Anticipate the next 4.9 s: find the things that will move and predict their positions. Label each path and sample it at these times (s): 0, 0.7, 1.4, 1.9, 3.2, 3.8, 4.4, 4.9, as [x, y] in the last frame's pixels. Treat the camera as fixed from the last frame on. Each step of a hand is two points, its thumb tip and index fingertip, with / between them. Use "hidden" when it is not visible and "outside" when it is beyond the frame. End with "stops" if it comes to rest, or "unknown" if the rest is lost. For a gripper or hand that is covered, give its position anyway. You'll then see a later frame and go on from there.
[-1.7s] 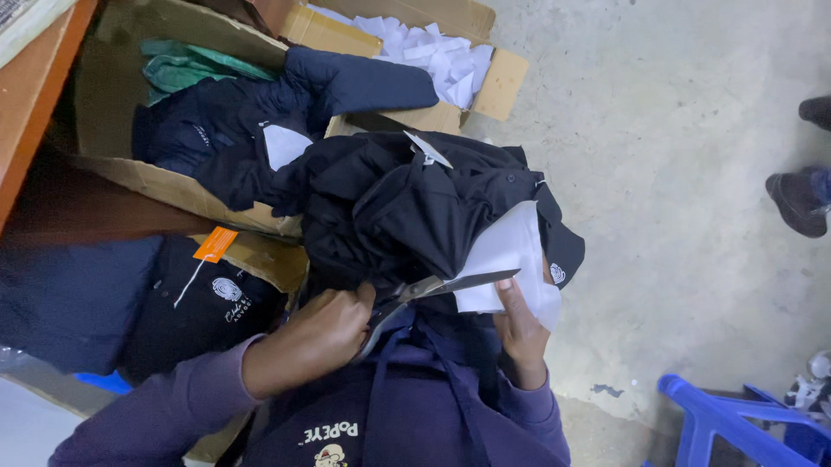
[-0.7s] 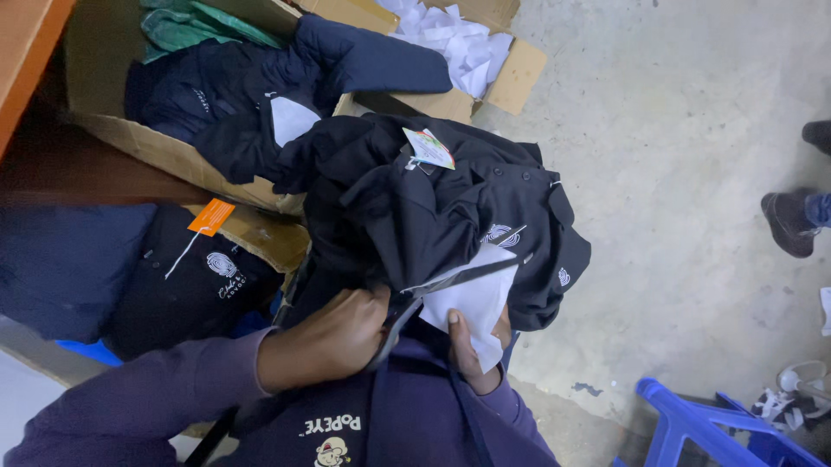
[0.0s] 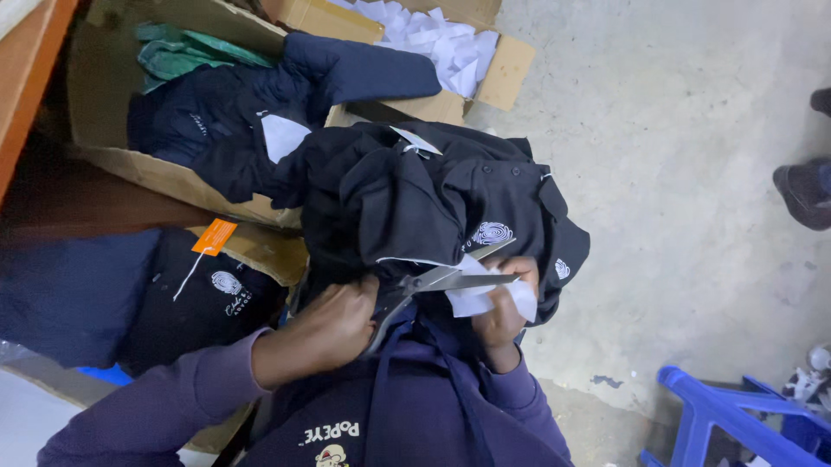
large black-handled scissors: [413, 285] [433, 147] [210, 59] [298, 162] [417, 207] [399, 200] [414, 227] [357, 154]
black polo shirt with tag: [390, 205] [364, 151] [247, 140] stops
black polo shirt with tag: [519, 221] [519, 221] [519, 221] [519, 221] [454, 230] [424, 254] [439, 222] [413, 258]
white embroidery backing sheet: [491, 291] [484, 277] [500, 108] [467, 29] hidden hidden hidden hidden
left hand: [378, 326]/[370, 310] [428, 193]/[401, 165] [185, 88]/[171, 89] [311, 184]/[293, 184] [430, 287]/[423, 265] [430, 291]/[436, 256] [452, 306]/[428, 262] [393, 218]/[378, 212]
right hand: [490, 291]/[502, 284] [493, 257]/[500, 258] [503, 98]/[495, 91] [447, 27]/[456, 20] [517, 288]/[522, 246] [448, 252]/[444, 253] [454, 221]/[455, 213] [470, 222]/[479, 216]

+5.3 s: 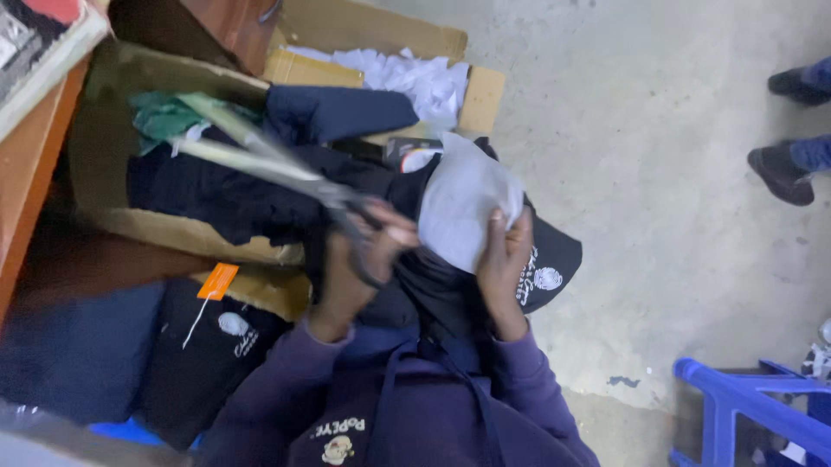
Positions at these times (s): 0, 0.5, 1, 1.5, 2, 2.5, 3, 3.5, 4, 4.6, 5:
large black-handled scissors: [331, 195] [368, 189] [366, 201] [393, 248] [444, 225] [415, 313] [429, 327] [434, 327] [447, 286] [450, 278] [447, 261]
black polo shirt with tag: [415, 266] [399, 275] [375, 251] [402, 242] [384, 212] [394, 219] [402, 213] [400, 212] [397, 215] [389, 218] [388, 213]
white embroidery backing sheet: [467, 204] [476, 217] [438, 236] [459, 205] [474, 224] [504, 182] [524, 178] [525, 175] [513, 193] [487, 216] [482, 220]
left hand: [411, 234]/[397, 229] [405, 238]/[403, 229] [397, 268]/[390, 250] [418, 296]/[416, 300] [446, 246]/[445, 244] [402, 370]/[392, 371] [412, 377]/[403, 373] [410, 382]/[394, 379] [445, 338]/[429, 338] [447, 315]/[434, 315] [446, 298]/[434, 299]
right hand: [506, 219]/[503, 217] [492, 277]/[504, 252] [495, 304]/[487, 287] [477, 254]/[476, 250] [473, 265]/[461, 279] [507, 215]/[487, 220] [528, 206]/[510, 207] [533, 200]/[515, 201] [510, 226]/[494, 226] [491, 253]/[477, 255] [481, 263]/[470, 267]

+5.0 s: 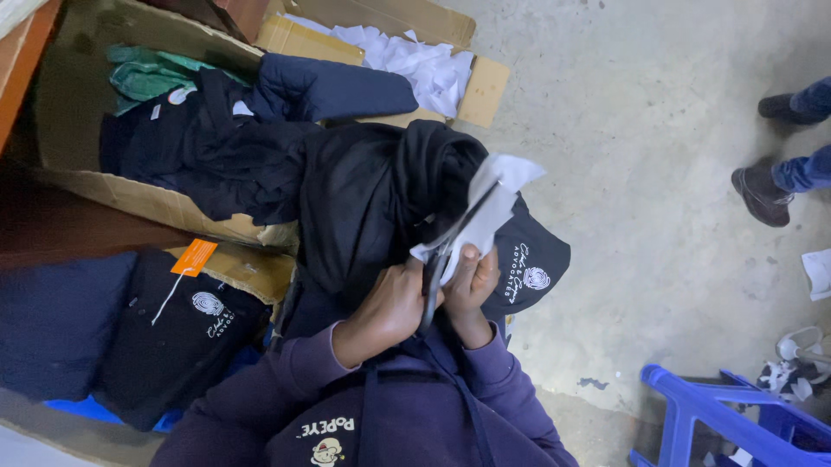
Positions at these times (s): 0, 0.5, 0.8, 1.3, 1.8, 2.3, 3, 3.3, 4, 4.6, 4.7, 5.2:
large black-handled scissors: [441, 250] [427, 243] [400, 264] [397, 283] [422, 281] [424, 277] [406, 279] [395, 294] [409, 289] [420, 278] [421, 277] [406, 273]
black polo shirt with tag: [383, 195] [385, 192] [395, 193] [404, 202] [403, 205] [410, 201] [408, 199] [411, 198] [404, 201] stops
white embroidery backing sheet: [483, 211] [471, 227] [476, 234] [523, 235] [512, 246] [508, 254] [504, 255] [519, 249] [503, 253] [486, 264] [488, 266] [492, 272]
left hand: [438, 288]/[425, 288] [416, 292]/[398, 286] [349, 277]/[348, 274] [359, 324]/[359, 311] [391, 325]/[383, 311] [387, 320]/[376, 312] [361, 314]/[358, 302] [365, 337]/[358, 323] [383, 332]/[374, 322] [404, 328]/[391, 307] [405, 327]/[392, 309] [366, 306]/[362, 289]
right hand: [478, 255]/[465, 258] [484, 241]/[481, 239] [533, 235]/[475, 224] [511, 262]/[507, 238] [491, 277]/[492, 250] [481, 279]/[479, 257] [492, 256]/[493, 252] [515, 251]/[512, 254] [492, 261]/[489, 251] [473, 269]/[475, 273] [471, 271]/[465, 260] [518, 270]/[501, 256]

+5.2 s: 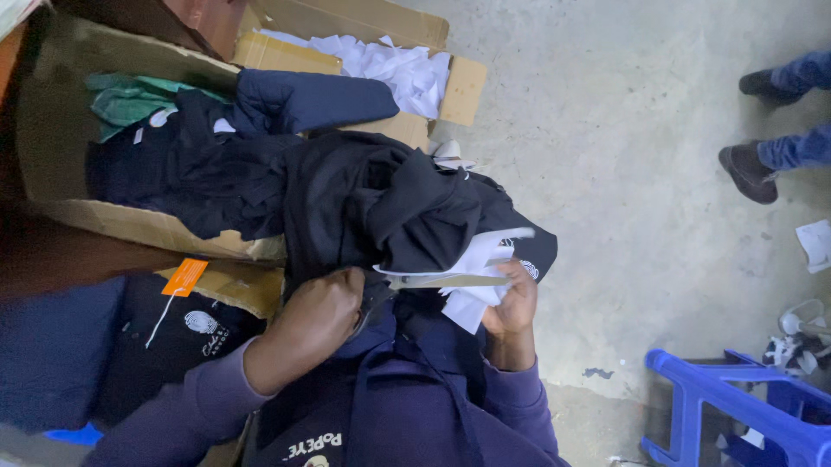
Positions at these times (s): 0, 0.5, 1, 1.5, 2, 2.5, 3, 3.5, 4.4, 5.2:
large black-handled scissors: [393, 280] [383, 297] [391, 301] [399, 300] [405, 291] [398, 291] [370, 301] [381, 312] [401, 303] [408, 291]
white embroidery backing sheet: [478, 272] [514, 246] [510, 250] [512, 249] [480, 262] [479, 270] [496, 272] [497, 271] [474, 286] [445, 292]
left hand: [356, 316]/[351, 300] [344, 340]/[342, 322] [363, 344]/[356, 333] [359, 342]/[361, 328] [381, 338]/[371, 328] [365, 335]/[356, 328] [324, 340]/[331, 329] [353, 349]/[348, 339] [364, 348]/[359, 335] [383, 335]/[377, 324]
right hand: [503, 269]/[486, 256] [504, 252]/[498, 269] [510, 260]/[503, 243] [509, 261]/[513, 255] [468, 276]/[469, 267] [481, 279]/[485, 269] [498, 266]/[495, 265] [495, 284]/[507, 257] [479, 287]/[481, 267] [443, 297]/[442, 290]

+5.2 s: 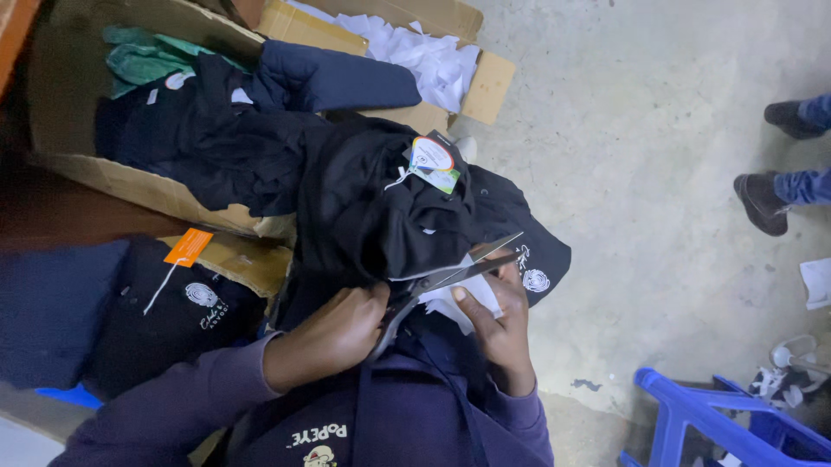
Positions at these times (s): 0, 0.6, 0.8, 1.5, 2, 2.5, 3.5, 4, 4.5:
large black-handled scissors: [418, 287] [457, 186] [304, 121] [314, 164] [310, 151] [333, 172] [401, 234] [424, 246] [326, 217]
black polo shirt with tag: [387, 208] [366, 186] [324, 163] [231, 160] stops
black polo shirt with tag: [526, 240] [526, 240] [526, 240] [526, 240] [526, 240] [526, 240] [449, 323] [433, 295] [432, 324]
white embroidery backing sheet: [465, 296] [460, 269] [500, 244] [432, 62] [443, 73] [434, 76] hidden hidden hidden
left hand: [388, 329]/[383, 317] [424, 195]/[425, 178] [273, 145]/[271, 131] [333, 180]/[319, 177] [327, 170]/[313, 170] [352, 204]/[346, 197] [410, 309]/[398, 304] [431, 335]/[436, 311] [392, 303]/[372, 280]
right hand: [457, 299]/[456, 292] [470, 262]/[470, 250] [498, 235]/[500, 221] [429, 82]/[426, 85] [423, 110]/[431, 99] [485, 148]/[487, 143] [418, 363]/[430, 366] [452, 332]/[435, 324] [457, 340]/[444, 325]

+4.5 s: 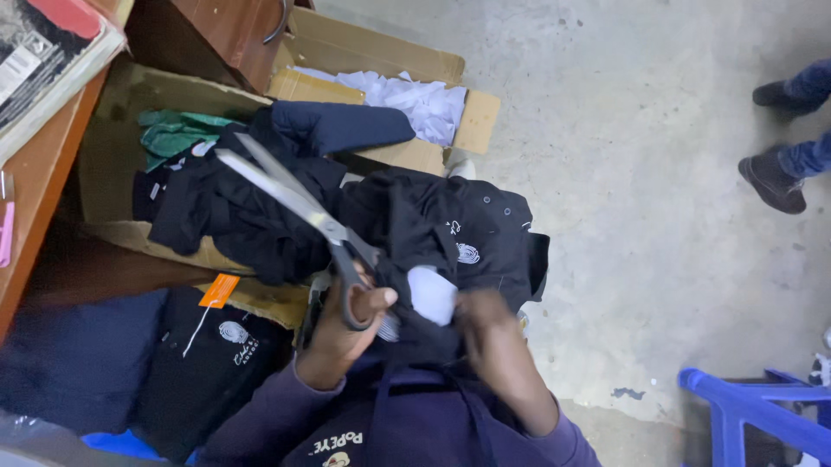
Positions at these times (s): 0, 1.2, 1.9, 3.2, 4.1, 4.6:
large black-handled scissors: [334, 232] [379, 212] [402, 251] [416, 173] [414, 166] [404, 185]
black polo shirt with tag: [409, 266] [416, 276] [420, 219] [418, 238] [427, 232] [437, 236]
white embroidery backing sheet: [431, 294] [450, 311] [473, 251] [469, 243] [490, 209] [510, 235]
left hand: [400, 303]/[380, 285] [398, 293]/[419, 267] [432, 289]/[420, 269] [440, 217]/[422, 209] [440, 211]/[426, 199] [437, 241]/[428, 238]
right hand: [466, 335]/[453, 322] [434, 286]/[434, 278] [501, 246]/[508, 232] [487, 239]/[495, 239] [480, 255]/[488, 260] [493, 275]/[493, 280]

